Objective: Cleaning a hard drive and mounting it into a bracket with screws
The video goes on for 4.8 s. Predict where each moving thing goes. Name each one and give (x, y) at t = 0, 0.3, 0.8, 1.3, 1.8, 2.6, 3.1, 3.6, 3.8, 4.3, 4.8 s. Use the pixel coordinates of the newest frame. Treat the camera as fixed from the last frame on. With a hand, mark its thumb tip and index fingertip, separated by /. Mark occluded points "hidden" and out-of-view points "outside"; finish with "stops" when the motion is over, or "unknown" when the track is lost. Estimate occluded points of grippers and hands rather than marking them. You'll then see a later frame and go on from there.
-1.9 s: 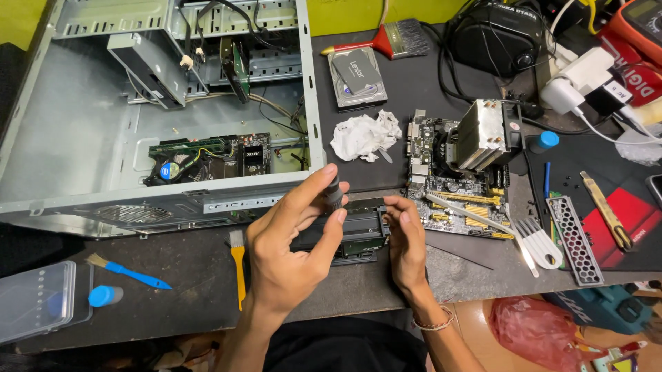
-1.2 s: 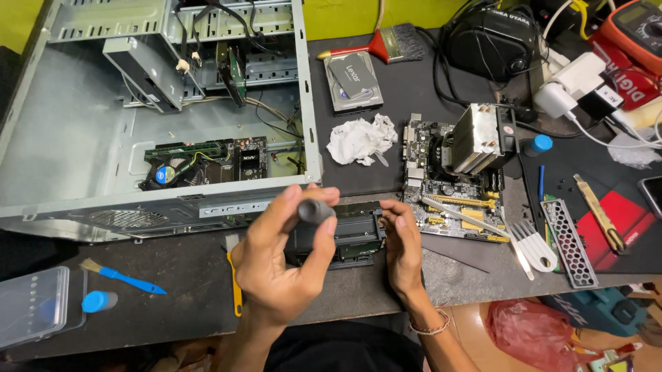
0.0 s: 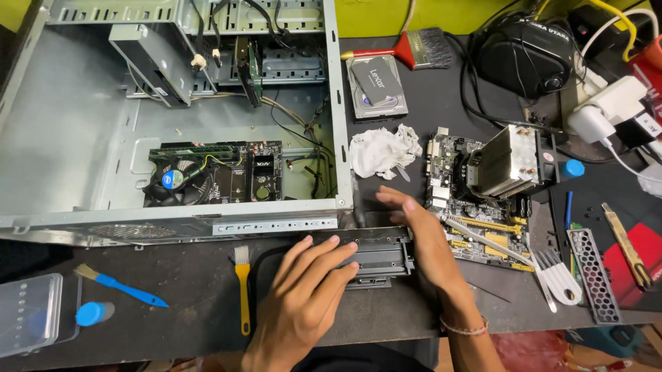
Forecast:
black drive bracket with hard drive: (362, 257) (357, 270) (356, 293) (358, 296) (378, 331) (359, 320) (361, 320) (353, 298) stops
black screwdriver: (358, 205) (358, 205) (358, 205) (358, 205) (358, 205) (358, 205) (358, 205) (358, 205) (358, 205) (351, 226) (358, 203)
left hand: (345, 270)/(354, 269) (345, 295)/(351, 299) (302, 319)/(314, 281) (286, 284)/(322, 273) (298, 333)/(338, 266) (274, 277)/(327, 281) (285, 277)/(330, 286) (277, 263)/(318, 283) (282, 265)/(322, 267) (346, 291)/(355, 280) (349, 307)/(354, 288)
right hand: (408, 203)/(375, 199) (417, 288)/(404, 237) (416, 311)/(403, 256) (441, 295)/(389, 261) (490, 312)/(417, 307) (457, 277)/(380, 276) (449, 275)/(381, 277) (414, 239)/(365, 251) (402, 237)/(364, 253) (351, 224)/(357, 211) (350, 225)/(355, 191)

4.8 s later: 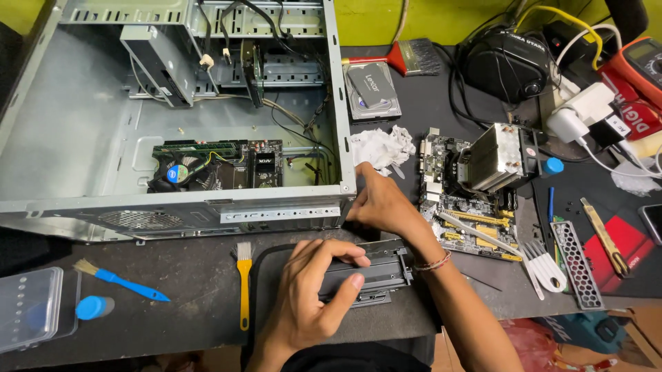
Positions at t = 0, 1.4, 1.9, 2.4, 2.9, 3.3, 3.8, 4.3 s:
black screwdriver: (357, 196) (448, 226) (401, 227) (394, 239) (376, 259) (377, 263) (381, 265) (494, 226)
left hand: (357, 277)/(361, 261) (342, 288)/(348, 271) (343, 284)/(348, 271) (345, 284)/(351, 270) (347, 284)/(353, 272) (349, 284)/(354, 272) (349, 283)/(353, 270) (329, 295)/(332, 271)
right hand: (350, 215)/(354, 183) (454, 234)/(435, 209) (408, 232)/(421, 194) (398, 251)/(407, 208) (372, 276)/(370, 242) (372, 283)/(377, 247) (375, 286)/(387, 255) (479, 237)/(546, 208)

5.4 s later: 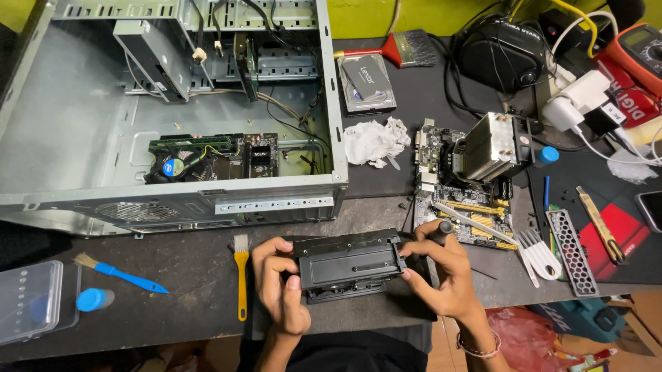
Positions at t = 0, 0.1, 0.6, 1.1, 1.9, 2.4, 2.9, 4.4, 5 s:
black drive bracket with hard drive: (349, 266) (348, 266) (349, 266) (348, 266) (348, 265) (348, 263) (345, 266) (330, 278) (325, 281)
black screwdriver: (439, 238) (438, 236) (437, 235) (436, 236) (430, 230) (432, 219) (367, 219) (381, 224) (354, 231)
left hand: (289, 281)/(297, 276) (290, 280)/(297, 275) (290, 280)/(295, 276) (290, 279)/(296, 275) (292, 275)/(293, 266) (310, 302)/(293, 276) (305, 295)/(294, 289) (344, 298)/(330, 249) (341, 298)/(326, 254)
right hand: (404, 268)/(402, 255) (403, 266)/(402, 255) (402, 268)/(402, 256) (403, 269)/(402, 257) (400, 265)/(398, 253) (398, 264)/(389, 240) (359, 287)/(356, 231) (364, 246)/(407, 187) (337, 261)/(364, 210)

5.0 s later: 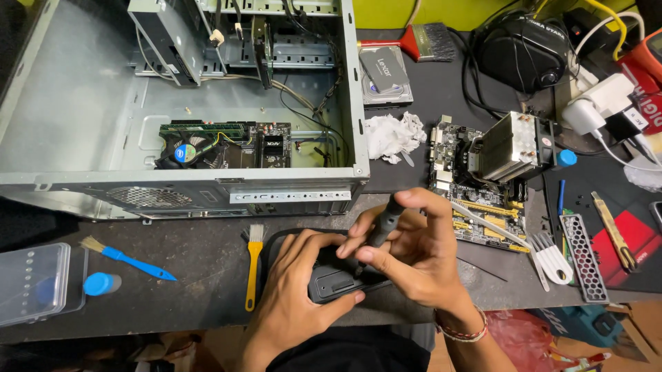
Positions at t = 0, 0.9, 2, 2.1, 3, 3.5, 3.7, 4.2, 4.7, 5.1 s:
black drive bracket with hard drive: (343, 276) (340, 274) (353, 267) stops
black screwdriver: (383, 227) (364, 253) (468, 217) (455, 227) (434, 238) stops
left hand: (359, 294)/(345, 249) (361, 293)/(345, 245) (347, 309)/(338, 246) (331, 314)/(324, 247) (307, 305)/(304, 301) (305, 303)/(303, 297) (307, 307)/(300, 303) stops
right hand: (362, 257)/(397, 205) (359, 278)/(371, 250) (436, 238)/(424, 227) (419, 255)/(409, 239) (404, 265)/(398, 250) (403, 269)/(400, 254) stops

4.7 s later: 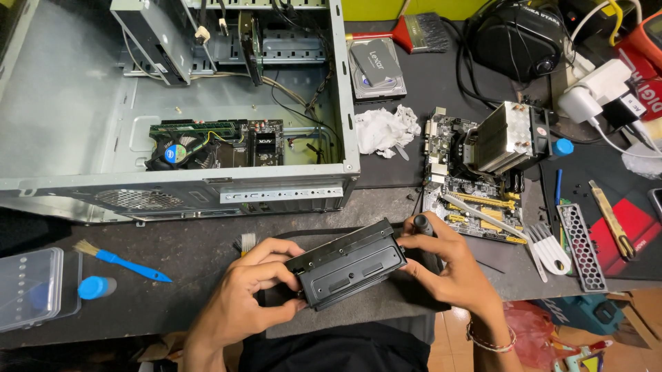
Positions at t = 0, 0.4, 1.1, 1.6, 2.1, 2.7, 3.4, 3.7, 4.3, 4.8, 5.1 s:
black drive bracket with hard drive: (348, 265) (348, 265) (347, 264) (348, 255) (332, 228) (327, 233) (327, 233) (327, 233) hidden hidden hidden
black screwdriver: (424, 231) (424, 232) (426, 232) (423, 214) (406, 206) (383, 261) (383, 261) hidden hidden hidden hidden
clear plastic box: (30, 288) (30, 288) (30, 288) (30, 288) (30, 288) (30, 288) (30, 288) (30, 288) (30, 288) (17, 282) (62, 271)
left hand: (301, 304)/(294, 299) (301, 303)/(294, 298) (304, 304)/(297, 294) (309, 284)/(305, 274) (292, 257)/(283, 243) (297, 276)/(294, 278) (294, 261)/(298, 267) (239, 267)/(246, 260) outside outside outside
right hand: (400, 262)/(395, 248) (398, 264)/(394, 249) (397, 265)/(395, 247) (392, 257)/(396, 237) (376, 236)/(384, 226) (390, 235)/(379, 201) (387, 246)/(395, 245) (321, 284)/(332, 271) (42, 361)/(47, 346) outside outside

